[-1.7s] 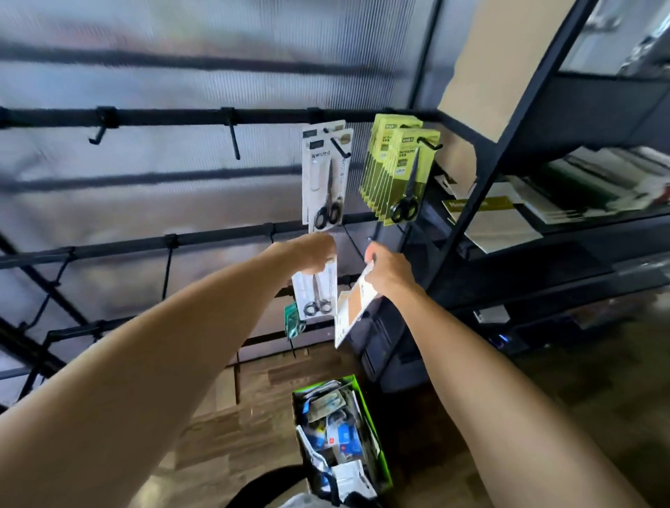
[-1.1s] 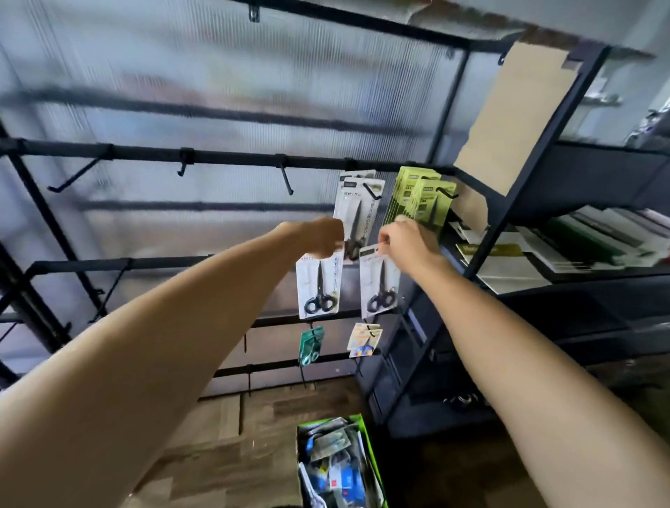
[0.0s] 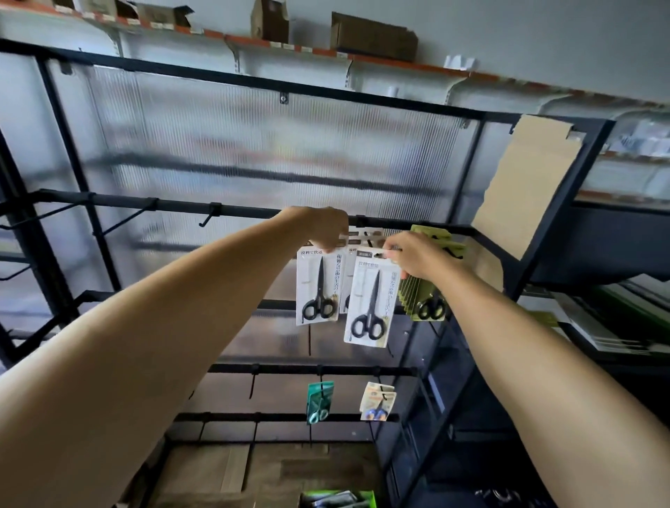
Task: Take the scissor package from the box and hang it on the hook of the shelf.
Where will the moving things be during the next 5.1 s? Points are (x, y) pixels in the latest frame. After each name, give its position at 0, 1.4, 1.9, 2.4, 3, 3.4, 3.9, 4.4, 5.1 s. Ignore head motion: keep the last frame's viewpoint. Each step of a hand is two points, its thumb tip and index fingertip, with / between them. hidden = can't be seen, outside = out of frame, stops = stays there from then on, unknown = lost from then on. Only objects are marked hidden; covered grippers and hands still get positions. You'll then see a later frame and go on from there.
black scissors on white card: (372, 301) hidden (349, 281) (349, 281) hidden hidden hidden hidden hidden
black scissors on white card: (319, 285) (354, 283) (380, 298) (376, 295) (357, 270) stops
left hand: (327, 244)/(344, 228) (364, 249)/(367, 237) (345, 245)/(350, 242) (347, 241)/(349, 239) (344, 247)/(347, 244) (339, 312)/(346, 309) (356, 464)/(356, 461) outside outside
right hand: (389, 253)/(386, 260) (373, 239)/(375, 244) (396, 251)/(396, 255) (392, 250)/(391, 257) (384, 235)/(385, 240) (373, 319)/(374, 320) (372, 500)/(378, 500) outside outside

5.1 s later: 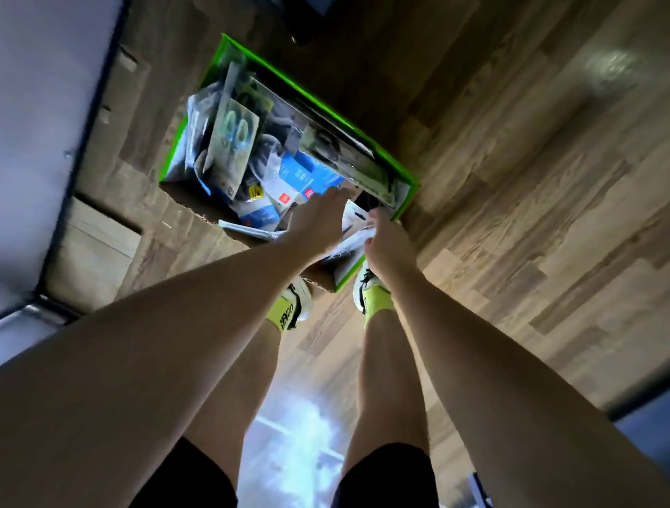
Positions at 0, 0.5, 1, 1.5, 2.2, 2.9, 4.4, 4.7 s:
black scissors on white card: (355, 225) (343, 239) (262, 215) hidden hidden hidden hidden hidden
black scissors on white card: hidden (311, 239) (251, 191) hidden hidden hidden hidden hidden
left hand: (335, 220)/(345, 194) (306, 209)/(318, 215) (161, 239)/(189, 218) unknown
right hand: (378, 237)/(374, 214) (364, 230)/(371, 228) (305, 226)/(320, 215) unknown

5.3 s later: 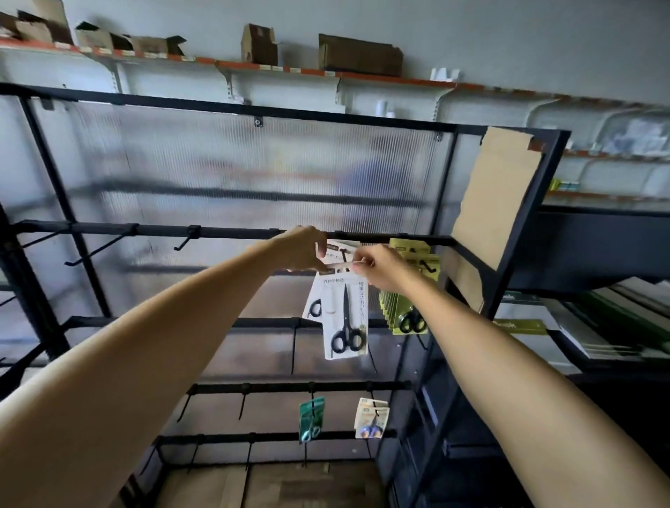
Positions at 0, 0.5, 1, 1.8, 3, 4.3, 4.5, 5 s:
black scissors on white card: (344, 312) (349, 303) (338, 281) (353, 294) stops
left hand: (325, 270)/(321, 260) (309, 256)/(319, 256) (313, 271)/(319, 272) (337, 458)/(339, 453) outside outside outside outside
right hand: (353, 266)/(355, 274) (366, 262)/(367, 270) (365, 251)/(369, 241) (365, 483)/(372, 480) outside outside outside outside

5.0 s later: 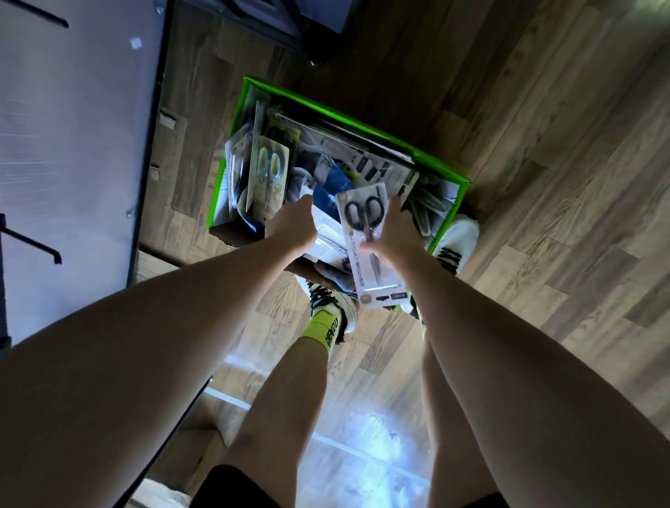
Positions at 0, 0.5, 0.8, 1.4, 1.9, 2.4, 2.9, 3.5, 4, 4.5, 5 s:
black scissors on white card: (329, 241) (325, 253) (283, 316) hidden hidden hidden hidden hidden hidden hidden hidden
black scissors on white card: (372, 246) (379, 264) (380, 338) hidden hidden hidden hidden hidden hidden hidden hidden
left hand: (299, 218)/(308, 211) (280, 242)/(295, 220) (225, 279)/(242, 241) unknown
right hand: (361, 246)/(389, 204) (372, 266)/(384, 199) (375, 324)/(360, 302) unknown

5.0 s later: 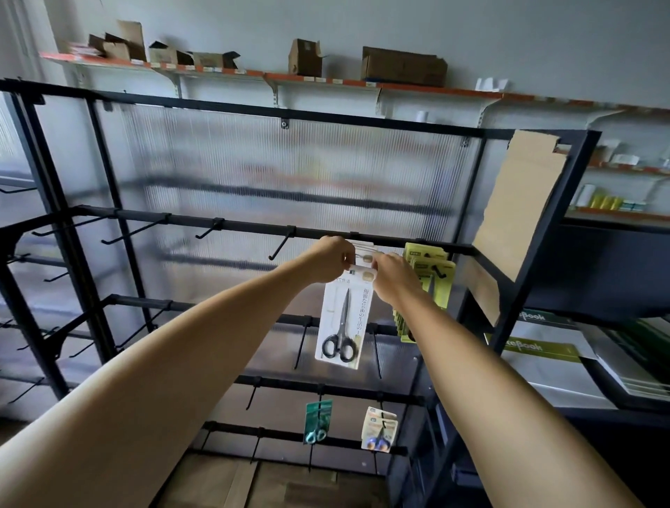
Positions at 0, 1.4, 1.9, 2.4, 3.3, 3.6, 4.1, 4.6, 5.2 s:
black scissors on white card: (345, 317) (349, 280) stops
blue scissors on pale yellow card: hidden outside outside outside outside outside outside outside (404, 417)
grey scissors in blue-white package: hidden hidden hidden outside outside outside outside (391, 493) (372, 409)
left hand: (342, 258)/(349, 265) (337, 422)/(334, 411) outside outside outside outside outside (386, 480)/(391, 485) (369, 372)/(378, 382)
right hand: (381, 270)/(373, 267) (357, 431)/(362, 427) outside outside outside outside outside outside/(422, 504) (419, 387)/(416, 377)

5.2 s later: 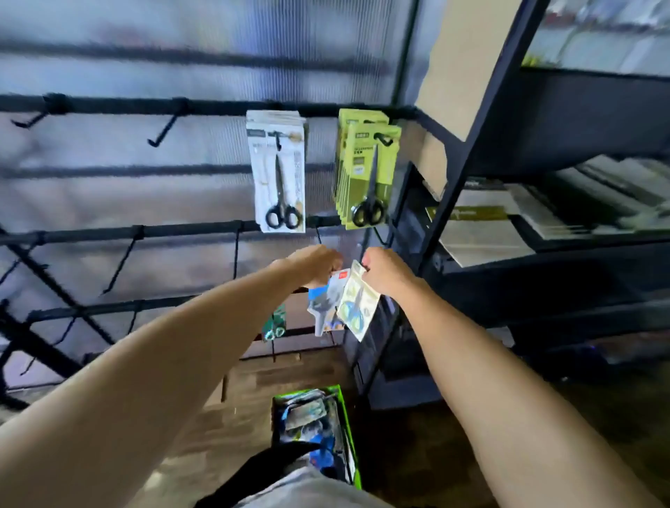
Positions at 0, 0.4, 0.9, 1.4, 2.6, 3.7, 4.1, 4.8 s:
blue scissors on pale yellow card: (358, 302) (340, 259) (301, 225) (289, 240) (204, 328) (185, 361) (187, 346) (188, 323)
grey scissors in blue-white package: (326, 303) (290, 261) (251, 226) (236, 235) (142, 333) (147, 367) (152, 348) (156, 338)
left hand: (317, 268)/(328, 275) (280, 208)/(296, 207) (226, 150)/(258, 154) (205, 169)/(239, 170) (149, 294)/(171, 285) (130, 360)/(150, 348) (142, 349)/(151, 341) (140, 339)/(157, 332)
right hand: (369, 272)/(366, 263) (339, 223)/(338, 224) (309, 184)/(312, 187) (296, 196)/(296, 200) (236, 300)/(228, 297) (199, 351)/(193, 353) (204, 335)/(201, 335) (203, 332)/(208, 319)

